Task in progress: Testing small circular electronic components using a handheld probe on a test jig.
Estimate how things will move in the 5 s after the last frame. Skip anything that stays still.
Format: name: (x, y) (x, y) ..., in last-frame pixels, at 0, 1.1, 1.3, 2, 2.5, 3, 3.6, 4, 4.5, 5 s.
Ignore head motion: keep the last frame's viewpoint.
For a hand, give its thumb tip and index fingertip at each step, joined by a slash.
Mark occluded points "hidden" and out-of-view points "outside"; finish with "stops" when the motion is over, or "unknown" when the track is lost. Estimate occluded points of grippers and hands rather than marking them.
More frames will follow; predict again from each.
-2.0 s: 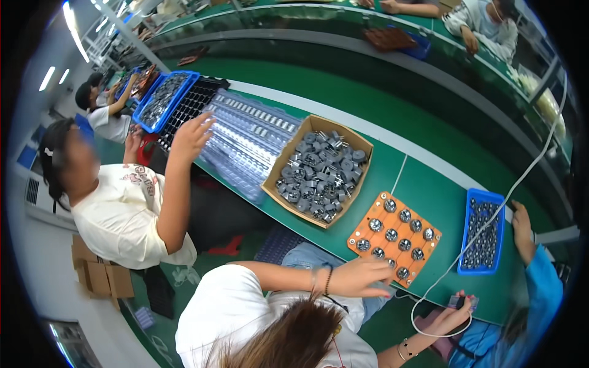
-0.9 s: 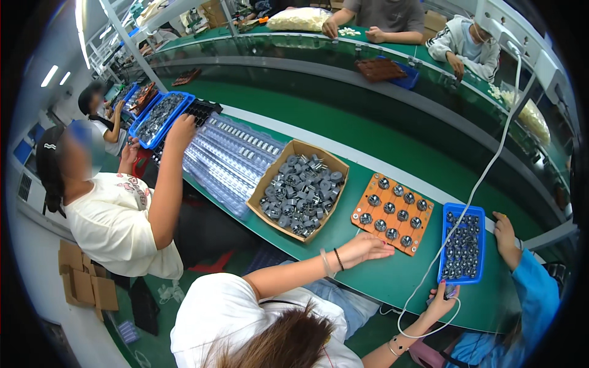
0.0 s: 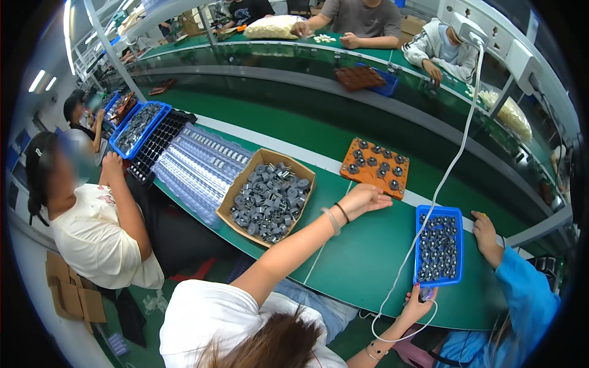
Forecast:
orange test jig board with round components: (375, 167) (362, 147) (368, 150) (355, 140) (337, 131) stops
blue plastic tray of round components: (439, 246) (435, 242) (441, 247) (438, 245) (411, 239) (369, 232) (361, 233) (358, 229) (364, 234) (358, 235)
purple handheld test probe with white cable: (423, 294) (420, 290) (428, 295) (426, 292) (413, 290) (394, 276) (417, 279) (380, 251) (349, 228) (385, 197)
left hand: (377, 196)/(382, 190) (384, 160)/(382, 165) (369, 167)/(370, 166) (362, 155)/(362, 156) (362, 198)/(366, 190) (369, 213)/(386, 191) (360, 206)/(370, 198) (353, 194)/(370, 194) (356, 197)/(371, 196) (358, 199)/(367, 199)
right hand: (417, 284)/(436, 285) (415, 282)/(432, 281) (421, 285)/(437, 283) (418, 282)/(439, 280) (403, 285)/(425, 275) (382, 278)/(403, 257) (403, 273)/(416, 256) (367, 246)/(407, 231) (334, 225)/(345, 211) (384, 189)/(400, 183)

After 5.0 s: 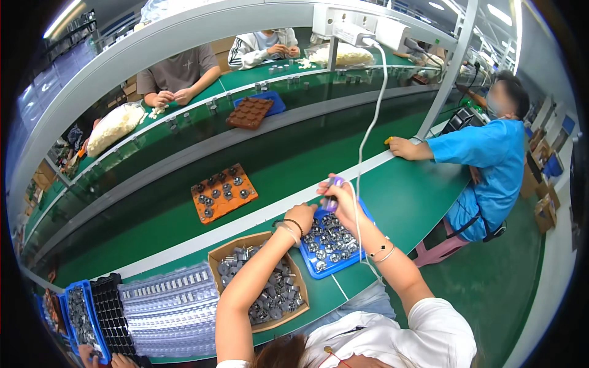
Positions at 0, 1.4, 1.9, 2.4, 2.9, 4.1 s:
blue plastic tray of round components: (335, 236) (342, 249) stops
purple handheld test probe with white cable: (331, 195) (357, 202) (367, 198) (376, 199) (378, 203) (381, 220)
small round silver component: hidden hidden (354, 214) (354, 214) (356, 214) (369, 223)
left hand: (308, 216)/(313, 209) (307, 236)/(310, 225) (305, 242)/(306, 235) (338, 239)/(336, 233) (356, 221)/(354, 220) (365, 231)/(362, 228)
right hand: (327, 191)/(329, 176) (354, 207)/(352, 195) (366, 200)/(364, 190) (380, 197)/(372, 193) (378, 205)/(377, 196) (374, 232)/(378, 212)

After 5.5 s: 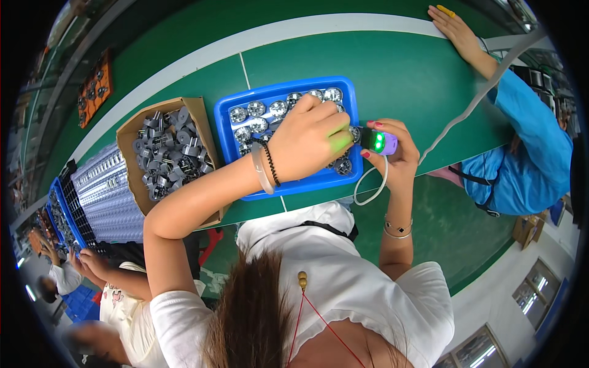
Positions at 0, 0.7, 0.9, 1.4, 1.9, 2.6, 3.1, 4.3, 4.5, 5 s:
purple handheld test probe with white cable: (377, 141) (400, 133) (400, 134) (386, 153) (376, 156) (392, 159) (384, 168) (395, 174) (395, 180) (352, 166)
small round silver component: (354, 135) (337, 111) stops
small round silver component: (336, 142) (336, 142) (336, 142) (345, 150) (354, 147) (343, 141) stops
small round silver component: (343, 167) (343, 167) (343, 167) (343, 167) (343, 167) (343, 167) (354, 161) (344, 161) stops
left hand: (344, 148)/(344, 141) (331, 138)/(329, 136) (332, 137)/(327, 135) (335, 158)/(331, 151) (341, 160)/(342, 153) (339, 159)/(335, 153) (341, 177)/(349, 171) (327, 173)/(332, 161) (321, 170)/(320, 166) (319, 170)/(316, 165)
right hand: (358, 153)/(374, 125) (387, 145)/(406, 120) (385, 146)/(406, 121) (367, 166)/(386, 137) (358, 167)/(372, 141) (374, 170)/(394, 144) (365, 183)/(379, 155) (379, 185)/(390, 160) (375, 182)/(383, 168) (358, 170)/(352, 157)

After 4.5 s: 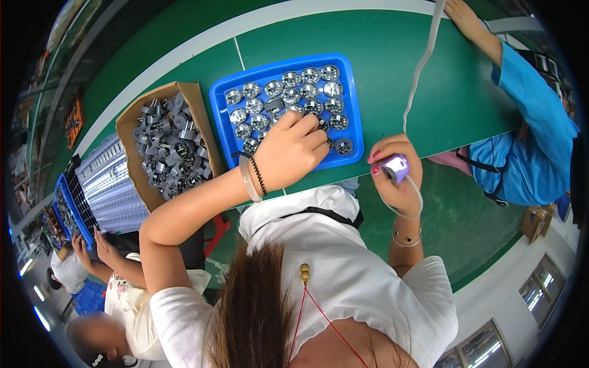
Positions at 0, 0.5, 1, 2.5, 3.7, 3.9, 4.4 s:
purple handheld test probe with white cable: (393, 167) (348, 150) (399, 119) (381, 96) (380, 101) (374, 108) (354, 121)
left hand: (316, 155)/(314, 151) (313, 155)/(310, 150) (310, 100)/(310, 90) (302, 84)/(302, 85) (306, 102)/(304, 97) (308, 101)/(308, 96) (309, 126)/(307, 118)
right hand: (372, 169)/(380, 154) (355, 155)/(347, 141) (371, 127)/(384, 109) (361, 108)/(391, 79) (361, 115)/(390, 86) (354, 121)/(382, 91) (336, 135)/(351, 105)

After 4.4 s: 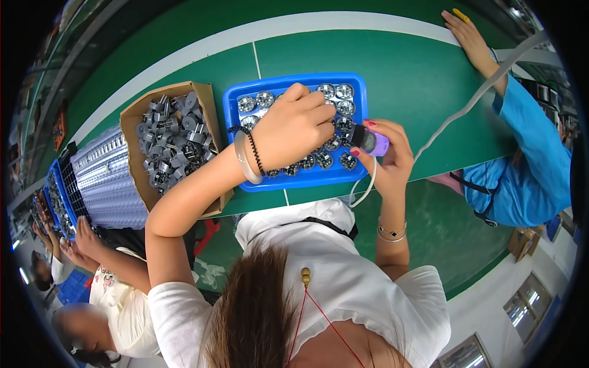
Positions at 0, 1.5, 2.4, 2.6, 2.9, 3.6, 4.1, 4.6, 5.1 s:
purple handheld test probe with white cable: (369, 141) (358, 164) (369, 174) (378, 176) (376, 142) (399, 147) (372, 181) (352, 180) (386, 175)
small round silver component: (348, 161) hidden (333, 157) (334, 166) (340, 145) (346, 162) stops
left hand: (324, 141)/(323, 133) (309, 161)/(311, 153) (318, 159)/(331, 141) (327, 181)/(347, 163) (338, 167)/(337, 135) (331, 163)/(329, 155) (321, 156)/(322, 148) (315, 177)/(316, 171) (316, 174)/(320, 168)
right hand: (350, 152)/(369, 125) (348, 161)/(353, 154) (335, 167)/(352, 167) (334, 174)/(362, 170) (397, 155)/(379, 123) (425, 159)/(416, 131) (358, 202)/(382, 163) (326, 199)/(356, 169) (365, 200)/(399, 167)

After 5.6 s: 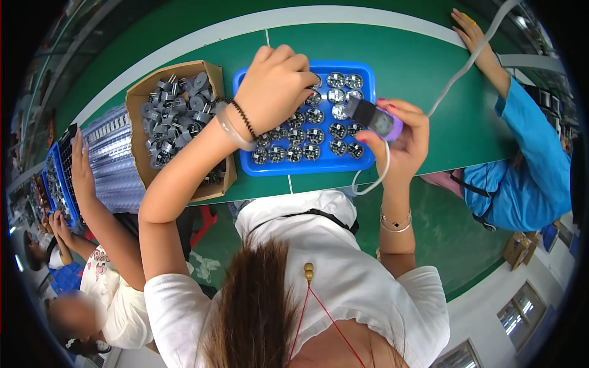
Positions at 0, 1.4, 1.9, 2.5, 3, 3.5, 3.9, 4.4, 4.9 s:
purple handheld test probe with white cable: (374, 118) (381, 119) (392, 99) (377, 113) (362, 111) (366, 113) (362, 116) (376, 124) (357, 142)
small round silver component: hidden hidden hidden (314, 98) (335, 102) (335, 102) (335, 102) (318, 99) hidden
left hand: (308, 88)/(311, 83) (339, 122)/(344, 118) (328, 90)/(322, 87) (315, 106)/(318, 94) (326, 113)/(330, 103) (326, 114)/(327, 109) (326, 114)/(327, 108) (316, 107)/(312, 102) (321, 139)/(320, 133)
right hand: (352, 138)/(392, 109) (350, 117)/(390, 98) (379, 109)/(417, 86) (364, 125)/(397, 98) (345, 123)/(367, 96) (346, 127)/(377, 98) (347, 126)/(378, 101) (359, 139)/(395, 112) (340, 153)/(363, 129)

